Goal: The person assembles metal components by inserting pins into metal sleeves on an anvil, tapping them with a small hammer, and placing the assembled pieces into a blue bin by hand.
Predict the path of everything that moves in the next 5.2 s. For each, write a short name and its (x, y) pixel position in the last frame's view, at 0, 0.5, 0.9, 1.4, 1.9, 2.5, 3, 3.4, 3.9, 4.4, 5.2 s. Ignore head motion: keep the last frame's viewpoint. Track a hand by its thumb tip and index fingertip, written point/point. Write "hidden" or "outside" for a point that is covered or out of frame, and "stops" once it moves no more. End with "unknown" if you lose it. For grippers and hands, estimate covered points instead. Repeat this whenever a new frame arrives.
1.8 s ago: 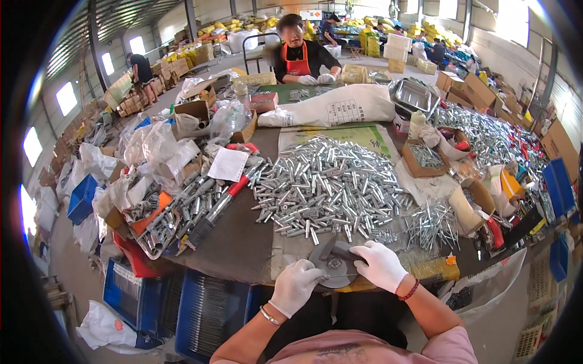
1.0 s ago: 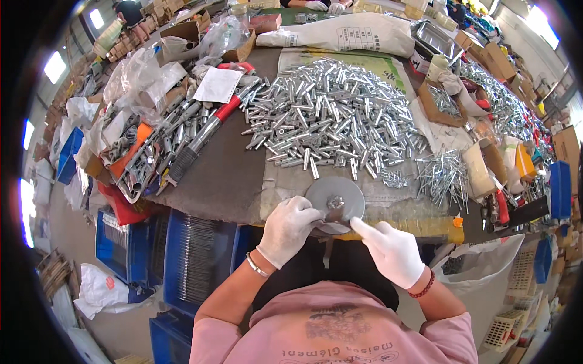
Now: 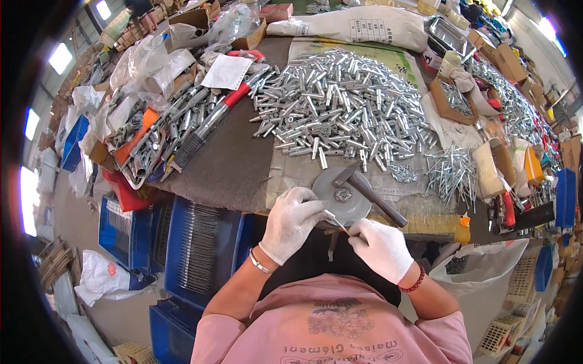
metal sleeve with cross pin: (333, 219) (313, 220) (210, 222) (203, 210) hidden hidden hidden hidden hidden hidden hidden
silver metal sleeve: hidden hidden hidden hidden hidden (300, 169) (321, 202) (323, 206) (326, 206) (329, 210) (330, 211)
thin metal pin: hidden hidden hidden hidden hidden hidden hidden (428, 176) (415, 179) (345, 216) (338, 212)
left hand: (322, 217)/(326, 208) (315, 229)/(300, 201) (217, 227)/(209, 220) (199, 215)/(194, 215) (200, 170)/(201, 164) (305, 174)/(305, 169) (319, 213)/(321, 201) (321, 212)/(321, 205) (325, 211)/(327, 206) stops
right hand: (351, 239)/(356, 236) (326, 259)/(324, 247) (365, 228)/(355, 204) (368, 228)/(359, 206) (353, 234)/(344, 221) (440, 186)/(438, 178) (437, 190)/(439, 178) (430, 179)/(432, 177) (420, 177)/(420, 173) (359, 218)/(355, 216) (347, 215)/(343, 213)

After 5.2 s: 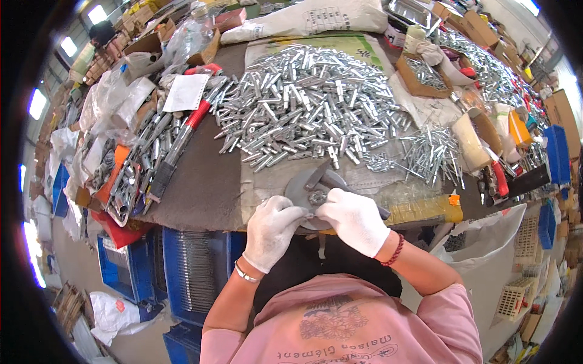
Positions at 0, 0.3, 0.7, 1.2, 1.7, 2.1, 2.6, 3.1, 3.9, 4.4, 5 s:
small hammer with dark handle: (335, 185) (335, 185) (335, 185) (335, 185) (335, 185) (335, 185) (342, 188) (332, 219) (334, 192) stops
silver metal sleeve: (308, 216) (303, 216) (305, 216) (308, 215) (309, 216) (306, 215) (308, 216) (304, 218) (305, 216) (288, 221) (189, 246)
thin metal pin: (316, 216) (325, 215) (327, 214) (329, 213) (325, 214) (319, 214) (331, 214) (341, 213) (321, 236) (304, 247) hidden
left hand: (300, 220)/(301, 215) (300, 223)/(301, 217) (300, 223)/(301, 217) (302, 220)/(304, 214) (302, 220)/(304, 213) (301, 221)/(302, 215) (301, 221)/(304, 214) (300, 220)/(300, 215) (298, 229)/(296, 210) (291, 235)/(275, 210) (193, 244)/(188, 243)
right hand: (326, 217)/(322, 216) (380, 179)/(377, 176) (369, 169)/(366, 167) (371, 169)/(372, 166) (322, 215)/(324, 213) (315, 216)/(318, 214) (349, 200)/(342, 182) (356, 233)/(334, 217) (329, 250)/(328, 245) (319, 261)/(311, 243) (348, 218)/(336, 196)

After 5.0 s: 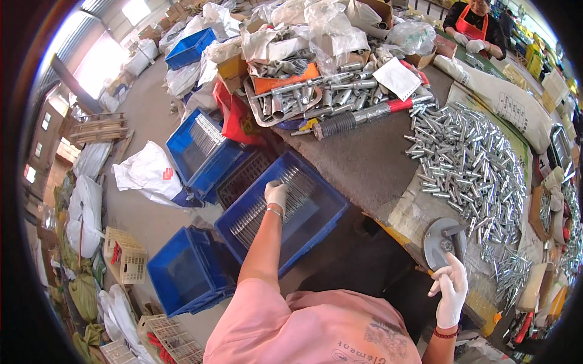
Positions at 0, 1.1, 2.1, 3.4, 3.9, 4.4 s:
silver metal sleeve: hidden (433, 187) (425, 248) stops
thin metal pin: hidden hidden (432, 256) (442, 264) (434, 258) (438, 261)
left hand: (287, 186)/(281, 182) (432, 192)/(432, 188) (422, 251)/(426, 246) (421, 254)/(425, 251) stops
right hand: (444, 276)/(448, 254) (453, 283)/(453, 280) (439, 265)/(440, 264) (480, 252)/(480, 254) (436, 257)/(436, 256) (434, 258)/(434, 258)

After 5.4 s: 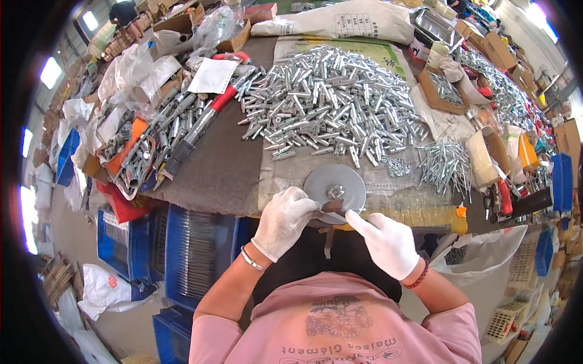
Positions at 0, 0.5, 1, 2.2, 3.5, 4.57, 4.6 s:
small hammer with dark handle: (348, 216) (344, 219) (345, 226) (361, 189) stops
thin metal pin: (355, 211) (346, 206) (347, 210) (323, 241) hidden hidden hidden
thin metal pin: hidden hidden hidden hidden hidden (419, 180) (407, 183)
left hand: (315, 215)/(315, 209) (312, 215)/(315, 208) (313, 218)/(313, 211) (312, 231)/(300, 202) (171, 217)/(168, 221) (316, 211)/(315, 205) (317, 213)/(316, 206)
right hand: (369, 233)/(350, 214) (363, 234)/(345, 214) (365, 239)/(343, 221) (326, 259)/(321, 250) (350, 229)/(341, 209) (421, 180)/(421, 182) (412, 185)/(411, 185)

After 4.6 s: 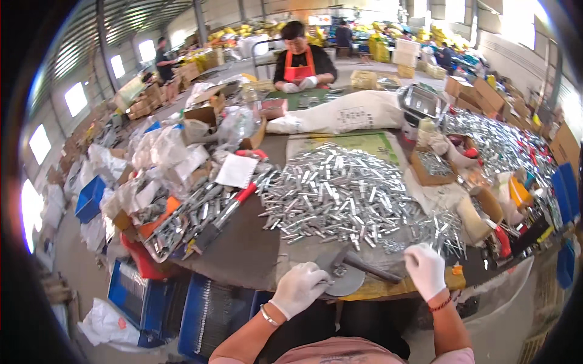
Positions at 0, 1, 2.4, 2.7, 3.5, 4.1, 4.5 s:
thin metal pin: (404, 255) (342, 285) (344, 286) (348, 284) hidden hidden hidden
right hand: (409, 256)/(408, 256) (356, 285)/(356, 284) (393, 255)/(393, 256) (392, 257)/(391, 257) (338, 278)/(330, 266) stops

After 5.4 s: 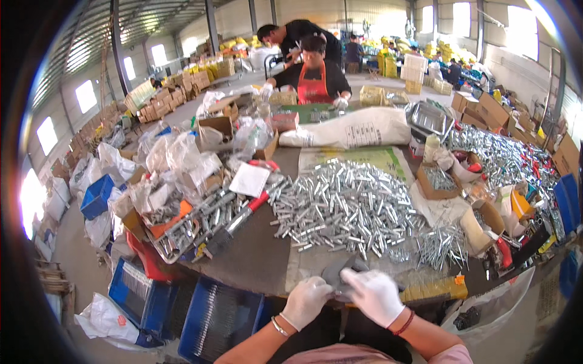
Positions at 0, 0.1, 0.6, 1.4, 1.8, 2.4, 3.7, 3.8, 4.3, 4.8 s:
small hammer with dark handle: (361, 269) (371, 269) (363, 291) (365, 274) stops
silver metal sleeve: (334, 293) (333, 289) (335, 293) (337, 291) (326, 293) (217, 308) hidden hidden hidden hidden
thin metal pin: hidden (350, 291) (353, 293) (348, 306) (335, 314) hidden hidden hidden hidden hidden
silver metal sleeve: hidden hidden hidden hidden hidden hidden (311, 245) (313, 254) (321, 262) (305, 269)
left hand: (328, 296)/(332, 293) (329, 294)/(331, 291) (331, 296)/(332, 290) (330, 296)/(332, 285) (329, 304)/(316, 283) (222, 307)/(218, 305) (308, 251)/(309, 241) (306, 258)/(306, 250) (319, 258)/(321, 254) (313, 266)/(312, 262)
right hand: (352, 293)/(346, 276) (374, 279)/(370, 266) (376, 302)/(359, 291) (352, 315)/(352, 311) (338, 325)/(335, 317) (367, 293)/(359, 276) (350, 307)/(342, 298) (349, 307)/(342, 298) (352, 311)/(345, 303) (426, 267)/(424, 266)

